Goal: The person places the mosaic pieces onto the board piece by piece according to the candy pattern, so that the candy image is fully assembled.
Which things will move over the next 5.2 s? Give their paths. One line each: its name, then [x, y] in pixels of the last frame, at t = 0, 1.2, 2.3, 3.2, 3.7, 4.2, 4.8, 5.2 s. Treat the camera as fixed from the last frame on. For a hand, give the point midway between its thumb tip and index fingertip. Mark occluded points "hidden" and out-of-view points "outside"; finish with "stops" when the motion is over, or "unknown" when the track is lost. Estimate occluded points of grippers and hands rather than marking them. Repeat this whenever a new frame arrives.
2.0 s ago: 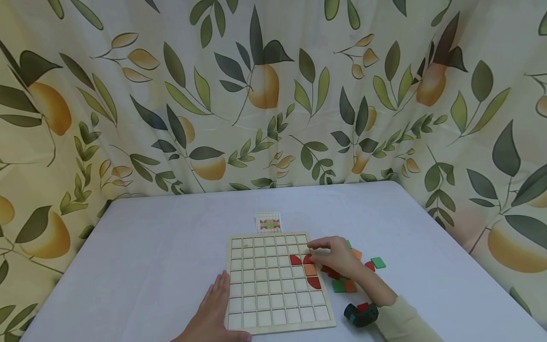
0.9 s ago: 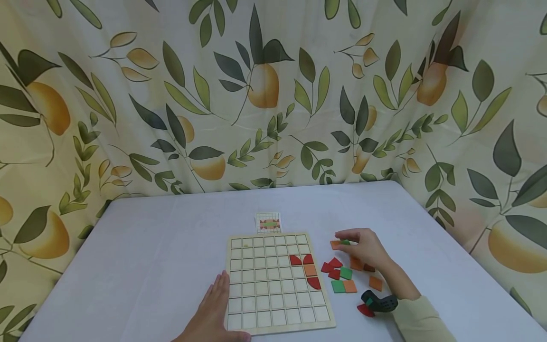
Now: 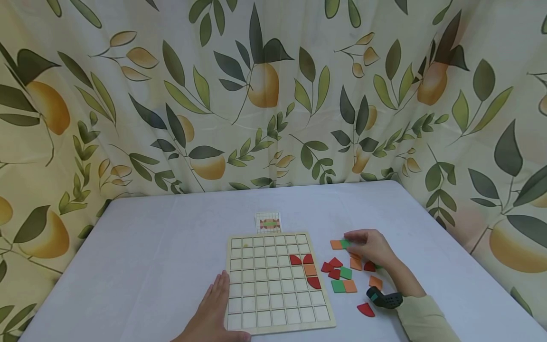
green square tile: [345, 243] [346, 242] [324, 254] [312, 263] [305, 269] [300, 271] stops
right hand: [354, 240] [356, 239] [332, 252] [319, 262] [313, 268] [308, 269] stops

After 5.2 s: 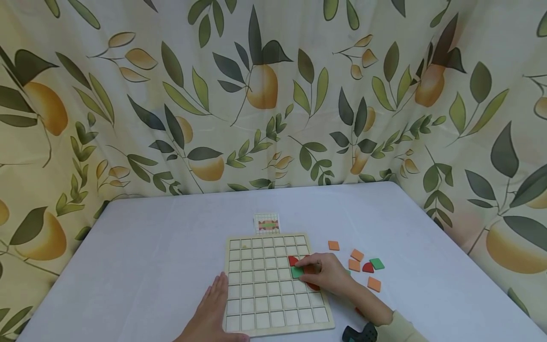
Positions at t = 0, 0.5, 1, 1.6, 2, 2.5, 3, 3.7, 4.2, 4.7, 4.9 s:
red quarter-circle tile: [326, 269] [326, 269] [326, 269] [326, 269] [326, 267] [326, 262] [324, 259] stops
right hand: [305, 271] [306, 271] [309, 268] [324, 267] [328, 268] [329, 264] [328, 259] stops

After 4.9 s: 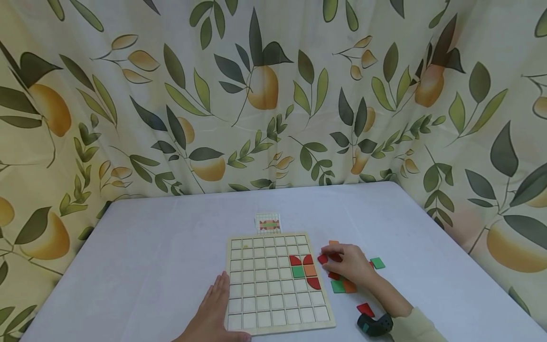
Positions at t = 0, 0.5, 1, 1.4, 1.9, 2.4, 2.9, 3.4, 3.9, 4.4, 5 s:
red quarter-circle tile: [323, 258] [319, 264] [311, 274] [306, 279] [304, 282] [302, 283] stops
right hand: [330, 258] [326, 263] [317, 274] [314, 278] [311, 280] [309, 282] [312, 281] [308, 283] [306, 283] [306, 283] [310, 279]

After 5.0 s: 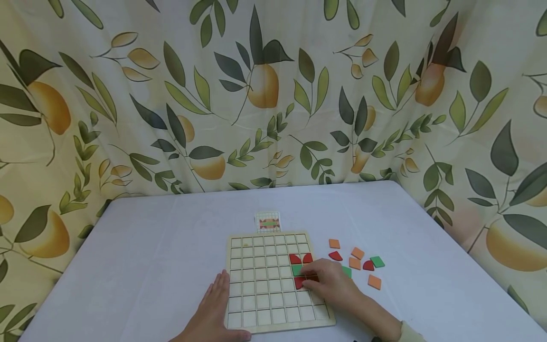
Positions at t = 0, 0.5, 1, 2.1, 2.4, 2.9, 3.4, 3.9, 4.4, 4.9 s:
orange square tile: [334, 243] [334, 243] [334, 243] [334, 243] [334, 243] [335, 243] [332, 243] [321, 243] [311, 243] [299, 246]
right hand: [310, 277] [326, 264] [337, 254] [345, 241] [344, 242] [344, 241] [342, 240] [331, 241] [321, 243] [308, 245]

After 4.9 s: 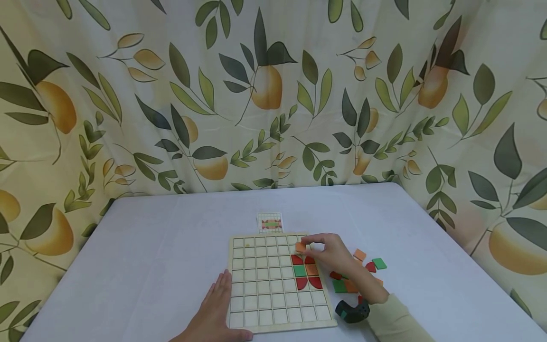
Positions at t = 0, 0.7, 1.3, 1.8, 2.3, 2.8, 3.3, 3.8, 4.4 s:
orange square tile: [301, 247] [289, 252] [287, 258] stops
right hand: [310, 246] [299, 252] [296, 256] [296, 257] [295, 258] [295, 258] [296, 256] [311, 254] [329, 258]

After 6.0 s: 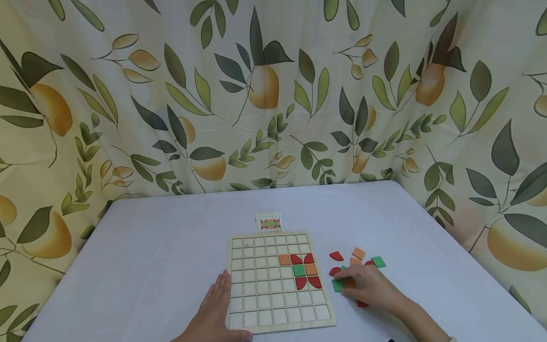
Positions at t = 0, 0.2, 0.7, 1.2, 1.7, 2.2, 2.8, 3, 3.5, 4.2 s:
green square tile: [338, 285] [338, 285] [339, 285] [339, 284] [335, 281] [325, 277] [311, 274] [305, 274] [298, 272] [290, 272]
right hand: [345, 285] [346, 285] [346, 285] [348, 283] [343, 280] [334, 276] [319, 274] [315, 273] [307, 272] [299, 270]

